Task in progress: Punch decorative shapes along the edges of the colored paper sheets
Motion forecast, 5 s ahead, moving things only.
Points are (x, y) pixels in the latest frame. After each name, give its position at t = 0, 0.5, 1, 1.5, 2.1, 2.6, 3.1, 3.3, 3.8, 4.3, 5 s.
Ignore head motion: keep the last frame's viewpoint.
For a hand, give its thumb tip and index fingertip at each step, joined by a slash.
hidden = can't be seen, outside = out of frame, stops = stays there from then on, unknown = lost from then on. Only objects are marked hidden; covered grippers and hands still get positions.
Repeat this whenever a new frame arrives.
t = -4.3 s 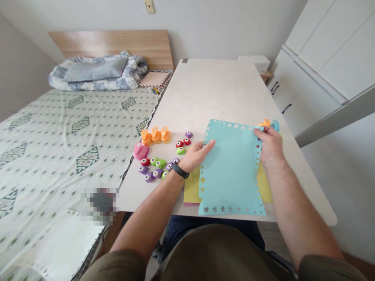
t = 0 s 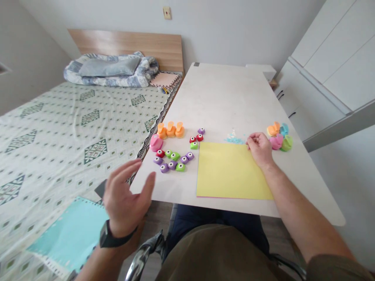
stack of multicolored paper: (231, 197) (234, 201) (237, 204) (243, 202) (246, 195) (247, 198) (247, 198) (248, 196) stops
right hand: (248, 138)/(250, 137) (265, 133)/(268, 132) (283, 130)/(286, 131) (296, 130)/(299, 130) (292, 130)/(294, 131) stops

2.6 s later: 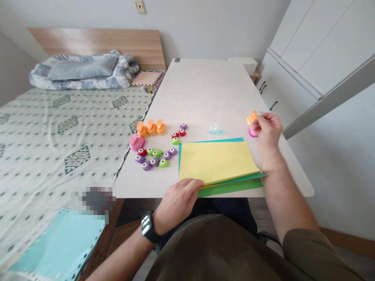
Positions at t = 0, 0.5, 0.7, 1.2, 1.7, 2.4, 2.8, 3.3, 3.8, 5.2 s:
yellow paper sheet: (217, 162) (218, 162) (217, 160) (216, 161) (216, 159) (217, 161) (220, 163) (211, 159) (208, 159) (220, 164)
stack of multicolored paper: (229, 185) (229, 185) (229, 182) (230, 179) (228, 180) (229, 181) (228, 187) (229, 173) (228, 172) (225, 187)
left hand: (198, 190)/(204, 187) (202, 193)/(207, 190) (201, 190)/(206, 189) (203, 187)/(202, 189) (201, 186)/(201, 189) (198, 186)/(201, 185) (202, 198)/(206, 192) (199, 189)/(202, 189) (202, 187)/(200, 191) (194, 188)/(196, 183)
right hand: (258, 117)/(262, 117) (258, 117)/(262, 117) (259, 117)/(262, 117) (260, 117)/(263, 117) (260, 118)/(262, 117) (259, 116)/(263, 117) (259, 117)/(263, 118) (261, 117)/(264, 117) (261, 116)/(264, 118) (262, 133)/(264, 134)

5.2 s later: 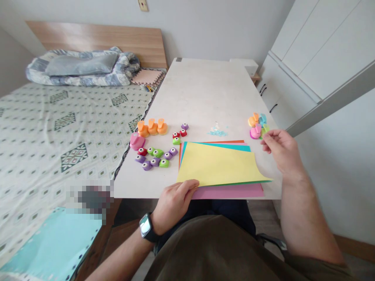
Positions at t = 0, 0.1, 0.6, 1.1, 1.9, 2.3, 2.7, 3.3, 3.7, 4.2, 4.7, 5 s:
left hand: (195, 189)/(197, 184) (195, 190)/(197, 186) (200, 195)/(205, 191) (198, 189)/(203, 184) (199, 193)/(206, 188) (200, 193)/(205, 186) (202, 193)/(200, 180) (197, 184)/(197, 176) (197, 182)/(197, 173) (197, 179)/(197, 171) (193, 171)/(191, 163) (193, 166)/(190, 159)
right hand: (264, 135)/(266, 137) (261, 145)/(262, 147) (254, 163)/(257, 156) (256, 168)/(258, 163) (260, 165)/(256, 170) (253, 169)/(254, 171) (256, 169)/(257, 170) (259, 168)/(260, 169) stops

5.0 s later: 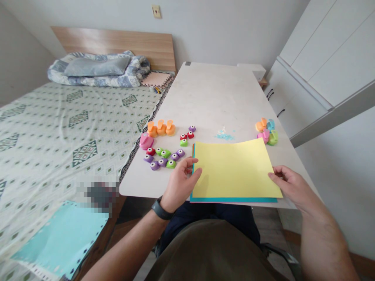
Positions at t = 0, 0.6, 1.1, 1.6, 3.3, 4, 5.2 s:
yellow paper sheet: (233, 169) (233, 169) (235, 166) (236, 173) (214, 188) (224, 181) (226, 178)
orange craft punch: (171, 128) (171, 128) (171, 128) (171, 128) (165, 129) (201, 134) (207, 140)
left hand: (201, 168)/(197, 161) (202, 168)/(198, 161) (203, 172)/(200, 160) (199, 163)/(196, 155) (196, 163)/(196, 168) (200, 160)/(198, 166) (203, 157)/(202, 163)
right hand: (268, 174)/(269, 175) (269, 175)/(269, 175) (274, 174)/(274, 174) (279, 178)/(279, 178) (160, 129)/(169, 127) (201, 130)/(202, 124) (209, 130)/(207, 134)

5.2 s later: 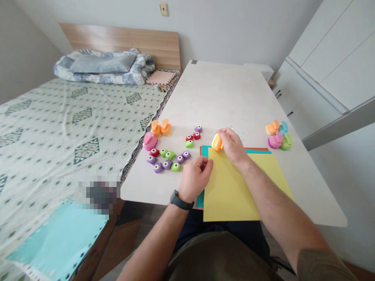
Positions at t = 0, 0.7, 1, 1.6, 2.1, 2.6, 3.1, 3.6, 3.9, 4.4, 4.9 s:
orange craft punch: (218, 142) (215, 147) (213, 149) stops
left hand: (212, 161)/(211, 168) (212, 161)/(211, 167) (212, 160)/(211, 167) (211, 161)/(211, 167) (212, 161)/(212, 167) (212, 161)/(212, 168) (212, 161)/(212, 168) (213, 162)/(212, 168) (216, 161)/(212, 158) (217, 158)/(213, 155) (217, 159)/(215, 160)
right hand: (220, 131)/(217, 136) (214, 136)/(213, 142) (211, 138)/(211, 144) (213, 138)/(211, 144) (214, 137)/(214, 146) (214, 139)/(211, 145) (214, 139)/(211, 145) (213, 138)/(211, 146) (214, 136)/(211, 145) (214, 135)/(211, 145) (210, 138)/(214, 147)

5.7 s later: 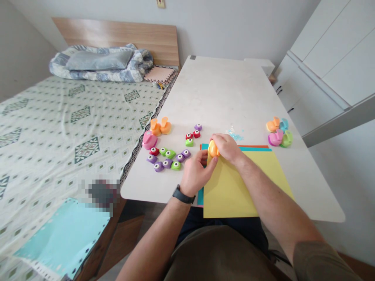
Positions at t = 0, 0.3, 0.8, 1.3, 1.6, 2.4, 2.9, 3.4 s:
left hand: (217, 159)/(214, 153) (209, 161)/(209, 159) (209, 159)/(208, 160) (209, 159)/(208, 161) (209, 158)/(208, 161) (209, 159)/(209, 160) (216, 157)/(213, 156) (217, 159)/(214, 161)

